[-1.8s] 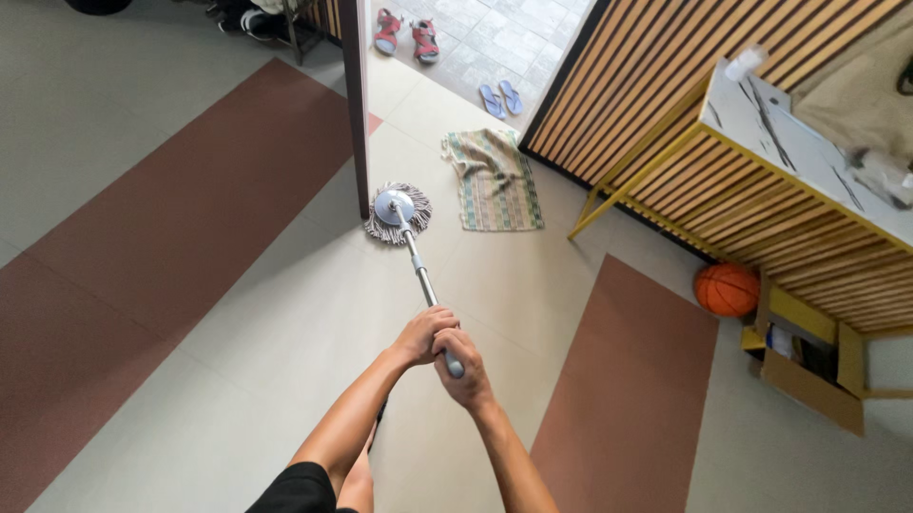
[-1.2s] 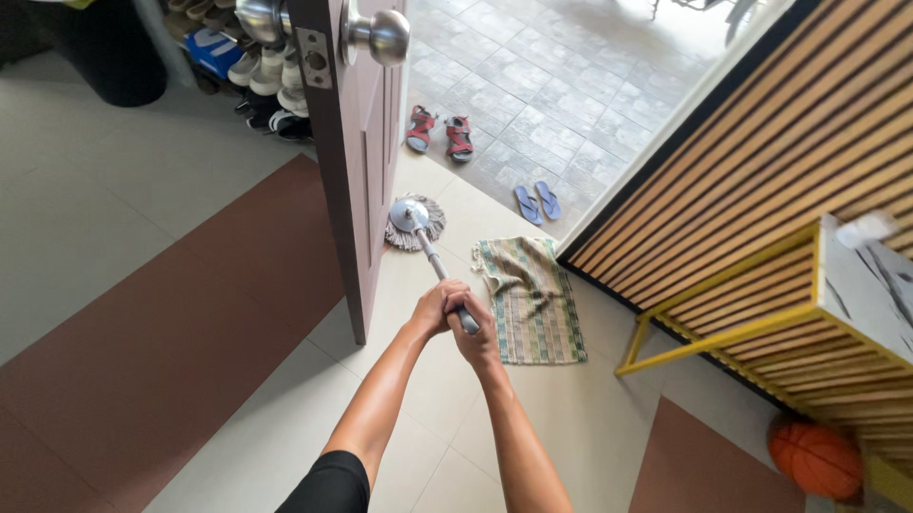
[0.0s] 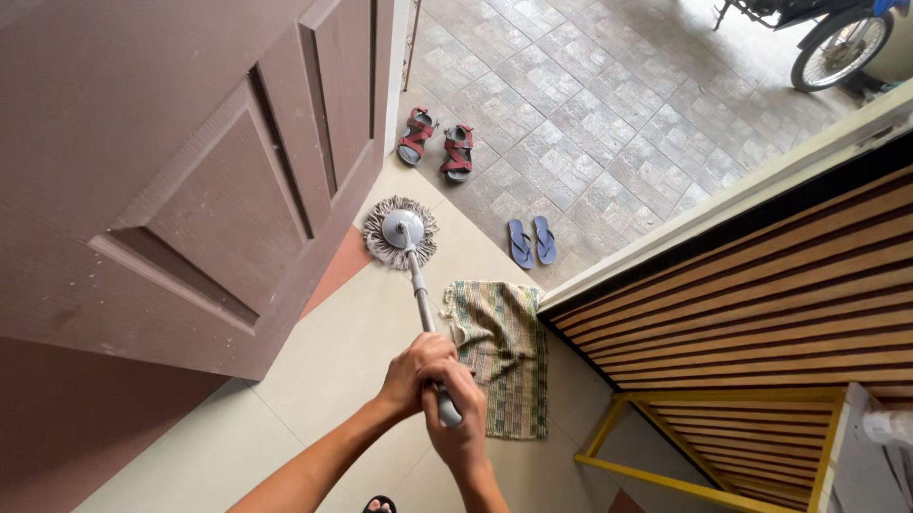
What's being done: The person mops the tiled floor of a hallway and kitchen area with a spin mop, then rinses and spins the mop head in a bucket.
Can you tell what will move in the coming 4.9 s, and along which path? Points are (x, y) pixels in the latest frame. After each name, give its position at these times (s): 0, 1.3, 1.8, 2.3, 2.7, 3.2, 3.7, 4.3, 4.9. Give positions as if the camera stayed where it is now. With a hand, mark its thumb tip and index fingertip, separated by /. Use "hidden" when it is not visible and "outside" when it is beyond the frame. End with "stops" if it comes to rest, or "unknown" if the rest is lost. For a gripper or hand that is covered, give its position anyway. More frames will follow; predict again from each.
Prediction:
spin mop with metal handle: (419, 286) (443, 309) (284, 369) (266, 345) (223, 348) outside outside outside outside
left hand: (457, 371)/(445, 364) (469, 370)/(469, 355) (318, 466)/(318, 451) (298, 447)/(302, 437) (262, 422)/(256, 416) outside outside outside outside
right hand: (430, 387)/(426, 377) (442, 372)/(440, 360) (257, 504)/(243, 501) (235, 494)/(225, 488) (174, 468)/(166, 462) outside outside outside outside

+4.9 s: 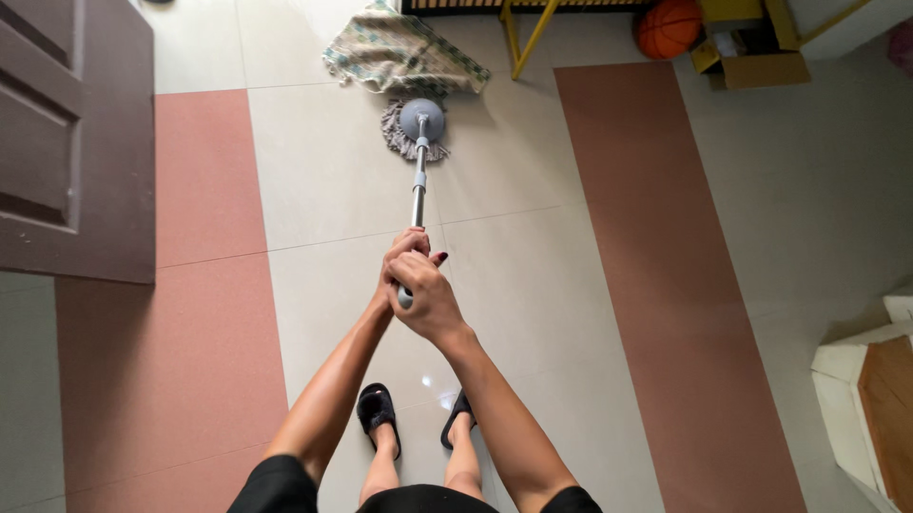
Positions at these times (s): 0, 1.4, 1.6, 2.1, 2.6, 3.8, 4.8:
spin mop with metal handle: (419, 185) (565, 148) (593, 132) (636, 120) (584, 238) (473, 383) (532, 496)
left hand: (442, 255)/(422, 253) (571, 194)/(557, 188) (594, 190)/(576, 189) (618, 153)/(617, 149) (580, 301)/(570, 293) (492, 466)/(487, 451) outside
right hand: (389, 281)/(391, 277) (545, 193)/(546, 184) (575, 187)/(574, 174) (620, 152)/(628, 139) (557, 314)/(569, 298) (475, 510)/(483, 507) outside

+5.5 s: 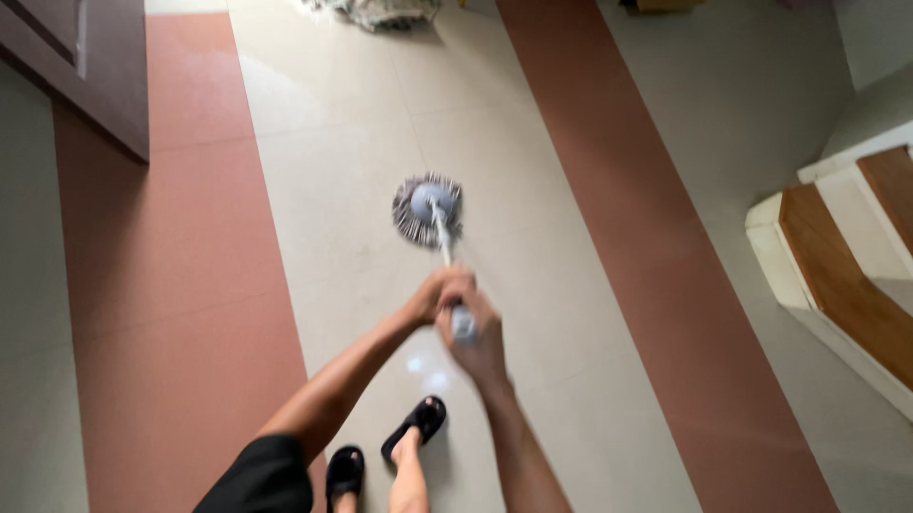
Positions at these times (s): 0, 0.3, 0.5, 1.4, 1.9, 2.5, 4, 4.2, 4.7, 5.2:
spin mop with metal handle: (445, 242) (440, 264) (432, 348) (429, 424) (375, 422) outside outside outside outside outside
left hand: (467, 314)/(463, 298) (474, 344)/(468, 327) (454, 451)/(451, 424) outside/(485, 497) (436, 478)/(429, 471) outside outside outside outside outside
right hand: (446, 313)/(447, 304) (444, 353)/(447, 348) (418, 466)/(419, 460) outside outside outside outside outside outside outside

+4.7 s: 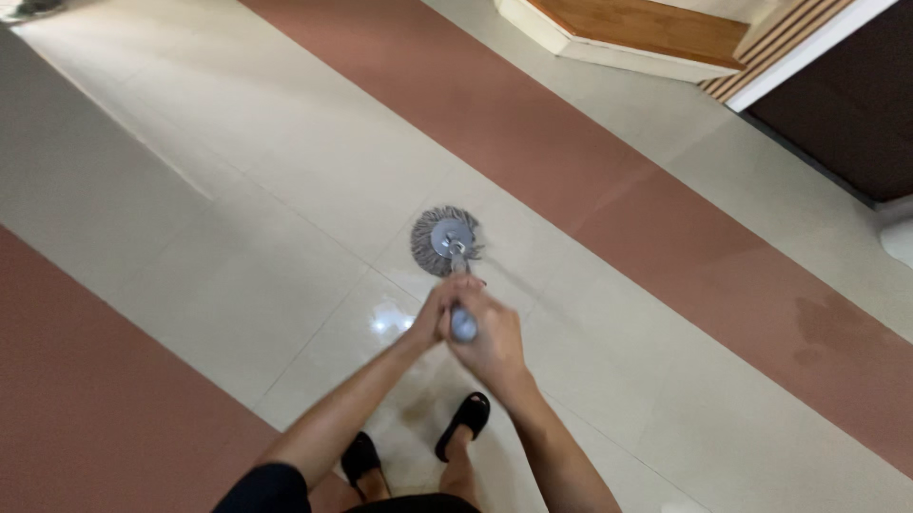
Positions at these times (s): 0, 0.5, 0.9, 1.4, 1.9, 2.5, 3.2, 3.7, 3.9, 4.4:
spin mop with metal handle: (459, 264) (522, 193) (598, 88) (768, 133) outside outside outside outside outside outside
left hand: (467, 293)/(478, 291) (532, 188)/(530, 172) (645, 66)/(632, 52) outside (882, 197)/(905, 192) outside outside outside outside outside
right hand: (445, 313)/(448, 299) (540, 176)/(552, 153) (531, 183)/(557, 163) (683, 159)/(688, 163) outside outside outside outside outside outside

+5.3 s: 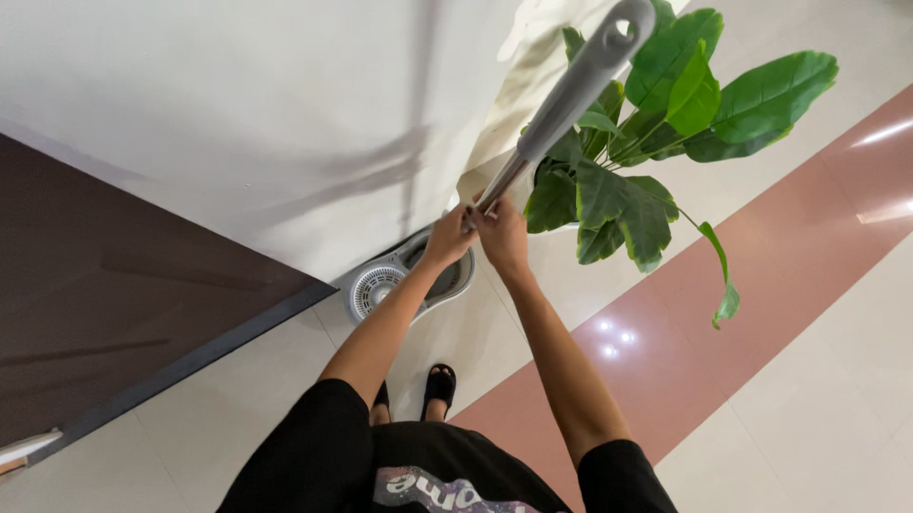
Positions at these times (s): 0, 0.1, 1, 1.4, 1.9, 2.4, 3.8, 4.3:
spin mop with metal handle: (499, 185) (498, 180) (481, 206) (467, 221) (490, 182) (485, 200) (442, 189) (399, 246)
left hand: (477, 222)/(472, 216) (480, 213)/(477, 202) (468, 226)/(471, 200) (459, 235)/(459, 215) (480, 208)/(479, 188) (472, 219)/(478, 199) (460, 191)/(447, 174) (422, 253)/(402, 228)
right hand: (473, 207)/(483, 193) (476, 196)/(487, 184) (464, 215)/(471, 203) (452, 236)/(462, 229) (471, 194)/(482, 189) (470, 208)/(479, 200) (428, 217)/(440, 203) (392, 254)/(403, 237)

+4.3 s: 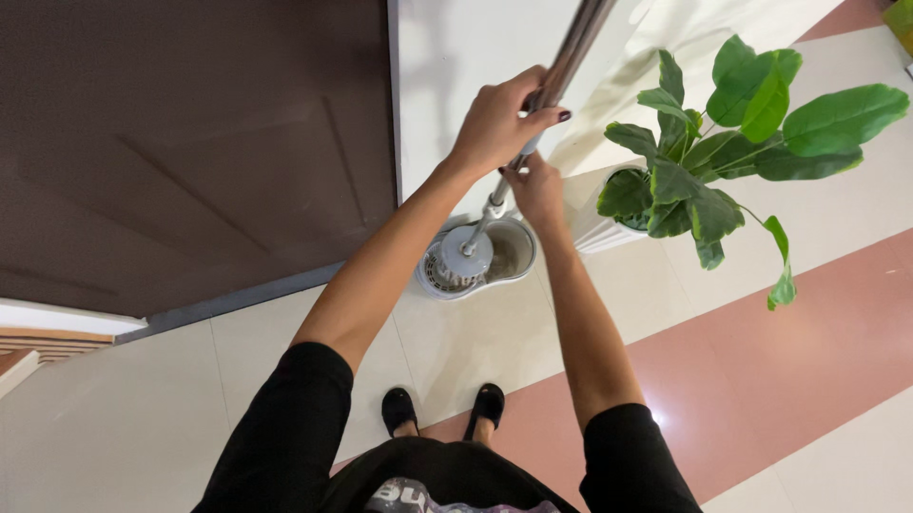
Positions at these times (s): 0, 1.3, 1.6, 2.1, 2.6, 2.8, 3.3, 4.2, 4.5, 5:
spin mop with metal handle: (525, 143) (510, 134) (517, 103) (480, 161) (511, 110) (480, 181) (526, 104) (501, 167) (483, 212) (508, 173)
left hand: (563, 116)/(549, 100) (518, 137)/(517, 128) (515, 131)/(503, 103) (480, 178)/(478, 172) (509, 148)/(502, 141) (486, 198)/(485, 183) (515, 153)/(509, 145) (501, 196)/(501, 168) (480, 233)/(479, 213) (491, 199)/(495, 188)
right hand: (504, 169)/(515, 159) (522, 153)/(541, 103) (505, 117)/(509, 98) (472, 170)/(472, 157) (498, 119)/(493, 112) (470, 188)/(471, 177) (511, 124)/(508, 106) (483, 177)/(490, 157) (468, 217)/(475, 219) (486, 179)/(490, 170)

